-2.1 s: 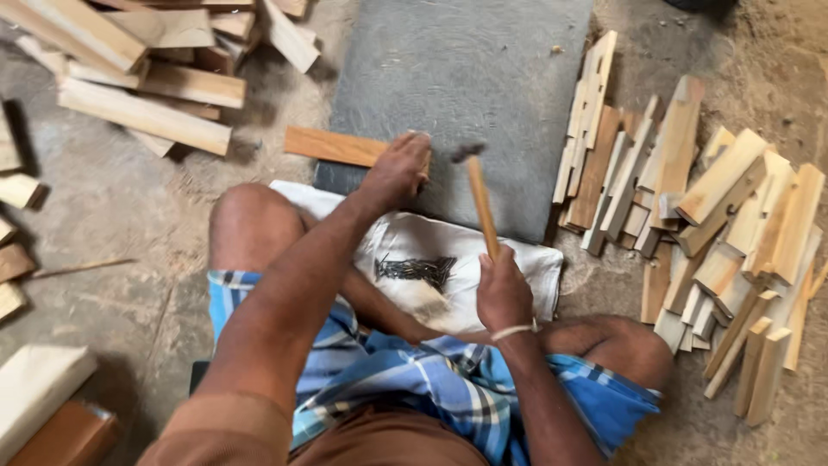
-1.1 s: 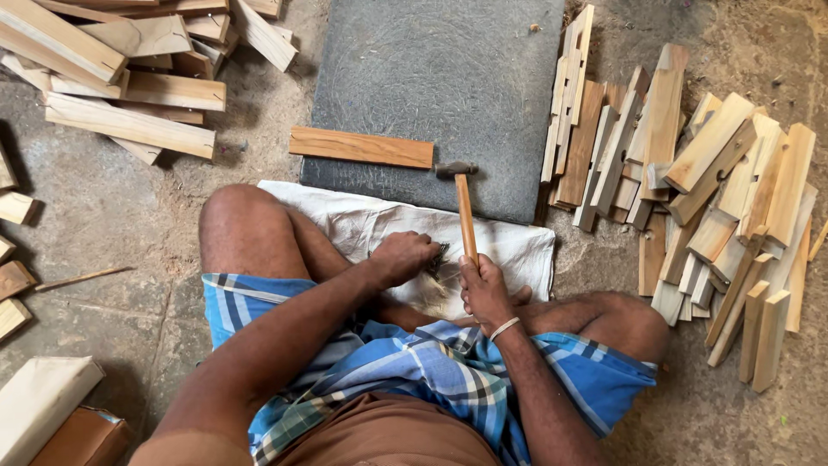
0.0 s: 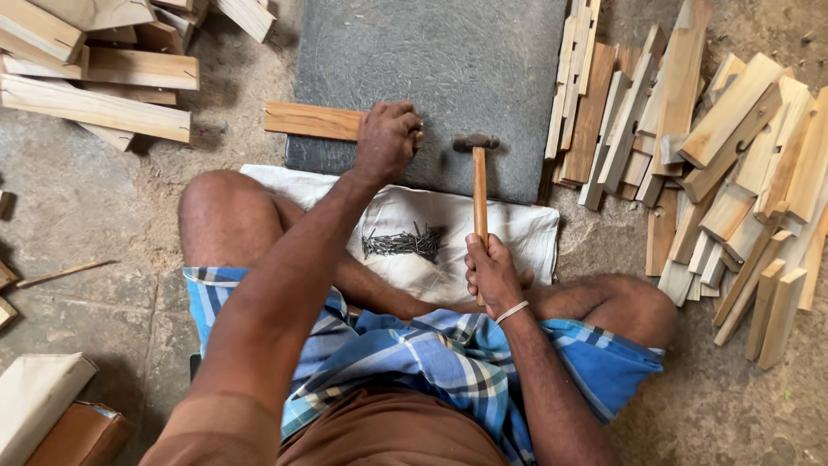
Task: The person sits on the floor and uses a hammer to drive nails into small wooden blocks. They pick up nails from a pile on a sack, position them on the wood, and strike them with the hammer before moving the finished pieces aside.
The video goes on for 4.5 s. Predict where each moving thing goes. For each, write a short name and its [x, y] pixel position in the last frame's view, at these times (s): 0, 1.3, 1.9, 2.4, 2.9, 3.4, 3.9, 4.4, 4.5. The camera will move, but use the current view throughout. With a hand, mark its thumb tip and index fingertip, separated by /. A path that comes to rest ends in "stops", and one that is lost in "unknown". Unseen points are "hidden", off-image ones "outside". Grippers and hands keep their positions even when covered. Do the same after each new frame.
wooden-handled hammer: [480, 201] [484, 195] [517, 236] [517, 236] [505, 220] [493, 204] [456, 215] [467, 211] [466, 205]
reddish-brown grained wooden block: [336, 123] [322, 112] [197, 77] [74, 43] stops
pale cream wooden block: hidden [641, 103] [641, 103] [627, 109] [382, 105] [322, 137] stops
orange and grey streaked wooden block: hidden [612, 127] [612, 127] [597, 128] [529, 136] stops
left hand: [415, 132]/[415, 124] [394, 147]/[407, 120] [227, 106]/[223, 84] [421, 246]/[424, 237] [419, 241]/[420, 238] [410, 236]/[413, 221] [383, 146]/[389, 129] [403, 138]/[408, 123] [404, 137]/[408, 121]
right hand: [469, 236]/[470, 251] [478, 243]/[481, 253] [584, 178]/[625, 167] [587, 166]/[603, 140] [467, 136]/[458, 131] [473, 228]/[491, 209] [448, 234]/[449, 230] [457, 237]/[454, 248] [459, 235]/[455, 246]

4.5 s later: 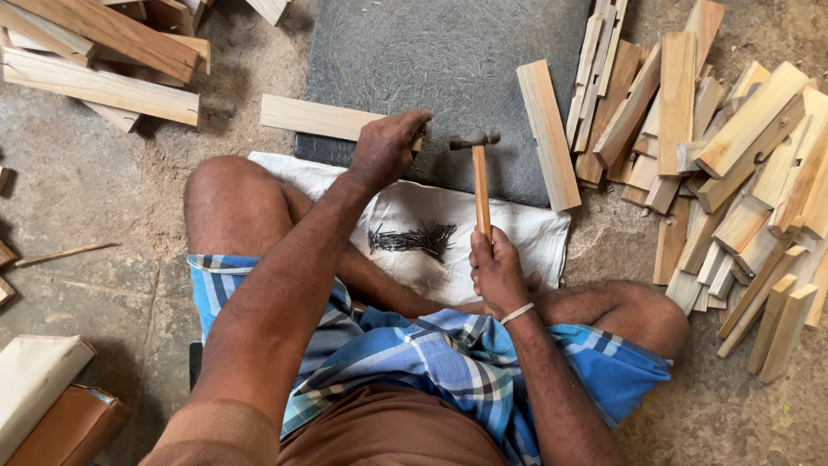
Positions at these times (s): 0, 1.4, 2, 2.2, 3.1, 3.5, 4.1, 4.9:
wooden-handled hammer: [481, 201] [507, 193] [476, 201] [478, 200] [489, 193] [478, 188] [490, 200] [503, 254]
pale cream wooden block: [339, 123] [369, 77] [362, 133] [362, 133] [344, 132] [342, 130] [352, 124] hidden
orange and grey streaked wooden block: [549, 135] [549, 135] [549, 135] [549, 135] [549, 135] [549, 135] [549, 135] [468, 115]
left hand: [421, 129]/[426, 113] [375, 30]/[347, 5] [436, 231]/[442, 226] [430, 236]/[439, 227] [430, 143]/[434, 114] [426, 138]/[431, 114] [407, 157]/[428, 122] [423, 247]/[432, 244]
right hand: [473, 231]/[469, 242] [495, 223]/[491, 235] [466, 235]/[467, 250] [468, 235]/[469, 247] [480, 231]/[483, 243] [481, 235]/[499, 222] [482, 247]/[487, 256] [494, 188]/[505, 167]

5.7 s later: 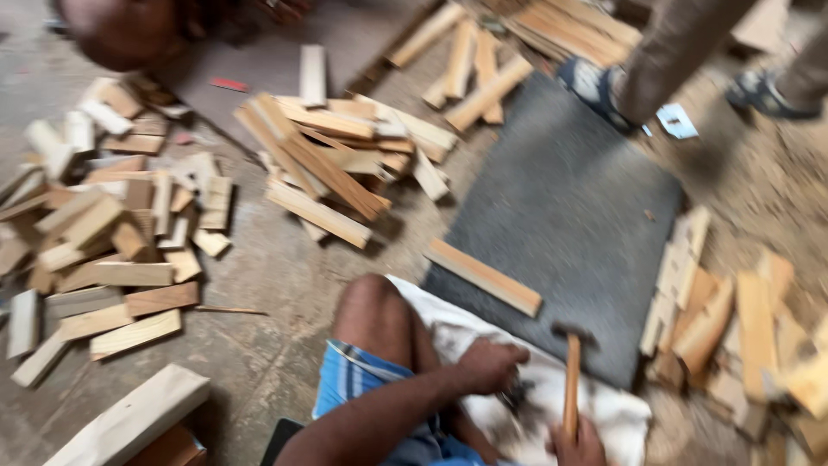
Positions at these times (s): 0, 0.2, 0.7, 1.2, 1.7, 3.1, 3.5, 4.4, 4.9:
wooden-handled hammer: [572, 388] [578, 374] [585, 369] [602, 357] [659, 365] [571, 365] [585, 372] [590, 350] [681, 384]
orange and grey streaked wooden block: [484, 276] [484, 276] [484, 276] [480, 270] [482, 272] [477, 276] stops
left hand: [512, 373]/[518, 365] [508, 374]/[516, 367] [526, 297]/[535, 284] [542, 306]/[546, 285] [542, 324]/[547, 273] [519, 388]/[526, 384] [521, 300]/[532, 295] [529, 304]/[535, 282] [524, 316]/[531, 270]
right hand: [547, 413]/[558, 401] [563, 402]/[565, 397] [576, 391]/[560, 385] [585, 399]/[588, 399] [617, 414]/[630, 401] [560, 400]/[558, 413] [564, 397]/[563, 410] [578, 398]/[590, 397] [617, 415]/[623, 408]

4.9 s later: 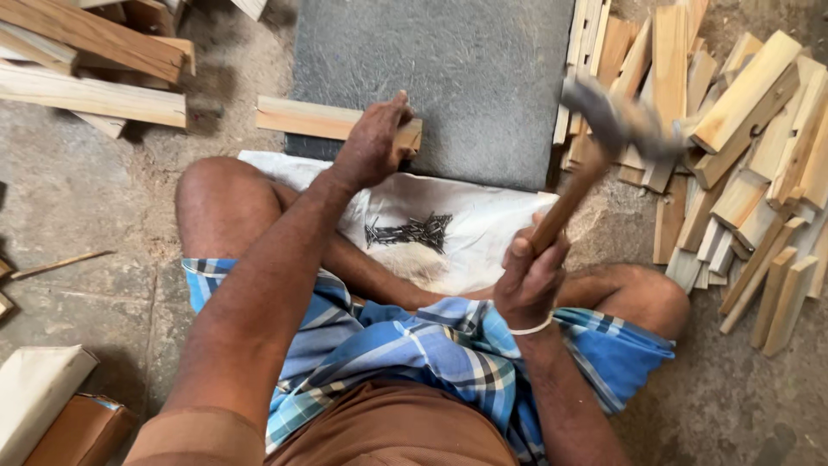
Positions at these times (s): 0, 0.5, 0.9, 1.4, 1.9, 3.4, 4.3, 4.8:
wooden-handled hammer: [576, 188] [489, 230] [490, 245] [490, 245] [490, 245] [490, 245] [490, 245] [480, 216]
orange and grey streaked wooden block: [334, 123] [272, 114] [160, 25] stops
bunch of pale notched wooden slats: [582, 54] [582, 54] [582, 54] [596, 63] [399, 48] [382, 57] stops
bunch of tan notched wooden slats: [613, 81] [613, 81] [613, 81] [613, 81] [613, 81] outside [423, 37] [423, 37]
light yellow wooden block: hidden hidden hidden hidden hidden hidden [337, 107] [311, 123]
left hand: [413, 155]/[405, 95] [349, 119]/[371, 96] [366, 93]/[325, 46] [394, 107]/[358, 65] [395, 102]/[368, 60] [390, 104]/[373, 66] [405, 208]/[411, 204] [410, 225]/[414, 215]
right hand: [516, 240]/[522, 228] [490, 255]/[497, 252] [553, 79]/[624, 49] [588, 87]/[633, 67] [435, 83]/[428, 27] [464, 61]/[475, 18] [410, 139]/[407, 130] [456, 237]/[475, 218]

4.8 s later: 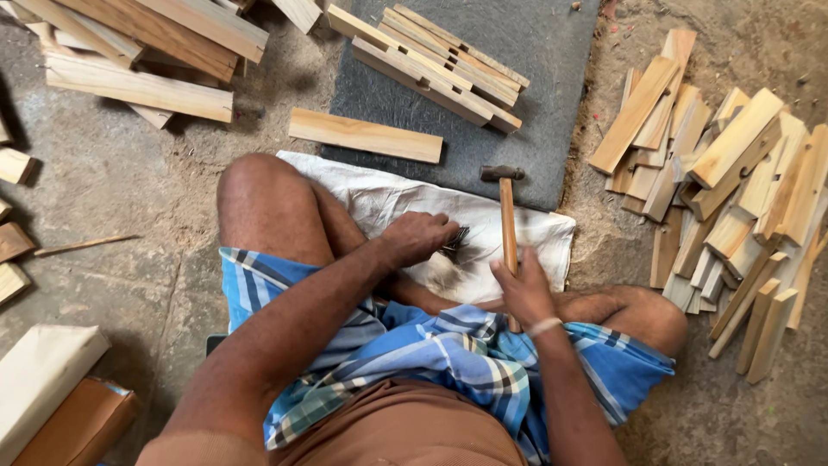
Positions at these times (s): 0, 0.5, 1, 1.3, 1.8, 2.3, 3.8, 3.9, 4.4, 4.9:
wooden-handled hammer: [508, 236] [480, 212] [492, 211] [495, 208] [486, 195] [504, 199] [485, 215] [490, 215] [476, 216] [497, 216]
left hand: [444, 238]/[448, 229] [438, 223]/[437, 202] [435, 139]/[441, 122] [443, 141]/[445, 130] [436, 140]/[438, 124] [441, 156]/[446, 117] [452, 246]/[453, 241] [450, 242]/[454, 237] [446, 245]/[451, 240] [438, 242]/[446, 236]
right hand: [492, 252]/[509, 237] [478, 243]/[474, 244] [491, 243]/[480, 241] [492, 239]/[487, 250] [496, 241]/[506, 237] [506, 246]/[519, 251] [485, 252]/[483, 265] [486, 252]/[486, 265] [474, 255]/[476, 267] [487, 249]/[488, 261]

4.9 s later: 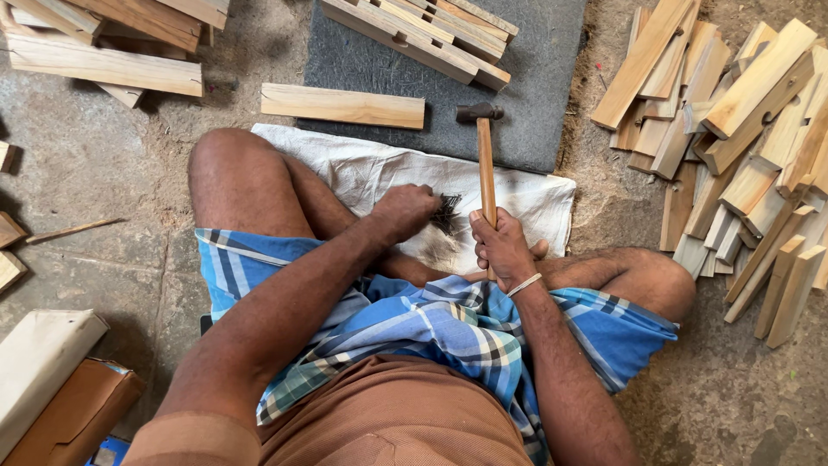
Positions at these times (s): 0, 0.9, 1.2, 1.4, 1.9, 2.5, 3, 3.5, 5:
wooden-handled hammer: [486, 177] [487, 174] [488, 172] [487, 166] [489, 153] [504, 157] [515, 181] [513, 186] [490, 179]
light yellow wooden block: [343, 106] [343, 106] [341, 100] [340, 100] [341, 98] [321, 91] hidden hidden hidden
golden orange wooden block: hidden hidden hidden hidden hidden hidden hidden [390, 77] [362, 99]
left hand: [425, 209]/[434, 202] [409, 97]/[417, 83] [420, 100]/[427, 83] [418, 104]/[424, 86] [418, 107]/[417, 73] [398, 115]/[408, 92] [328, 23]/outside [392, 96]/[408, 67] [428, 186]/[431, 173]
right hand: [472, 212]/[475, 225] [471, 212]/[474, 224] [473, 212]/[475, 223] [481, 210]/[482, 224] [493, 211]/[504, 207] [495, 213]/[499, 221] [500, 218]/[498, 219] [494, 219]/[492, 218] [477, 218]/[478, 223]

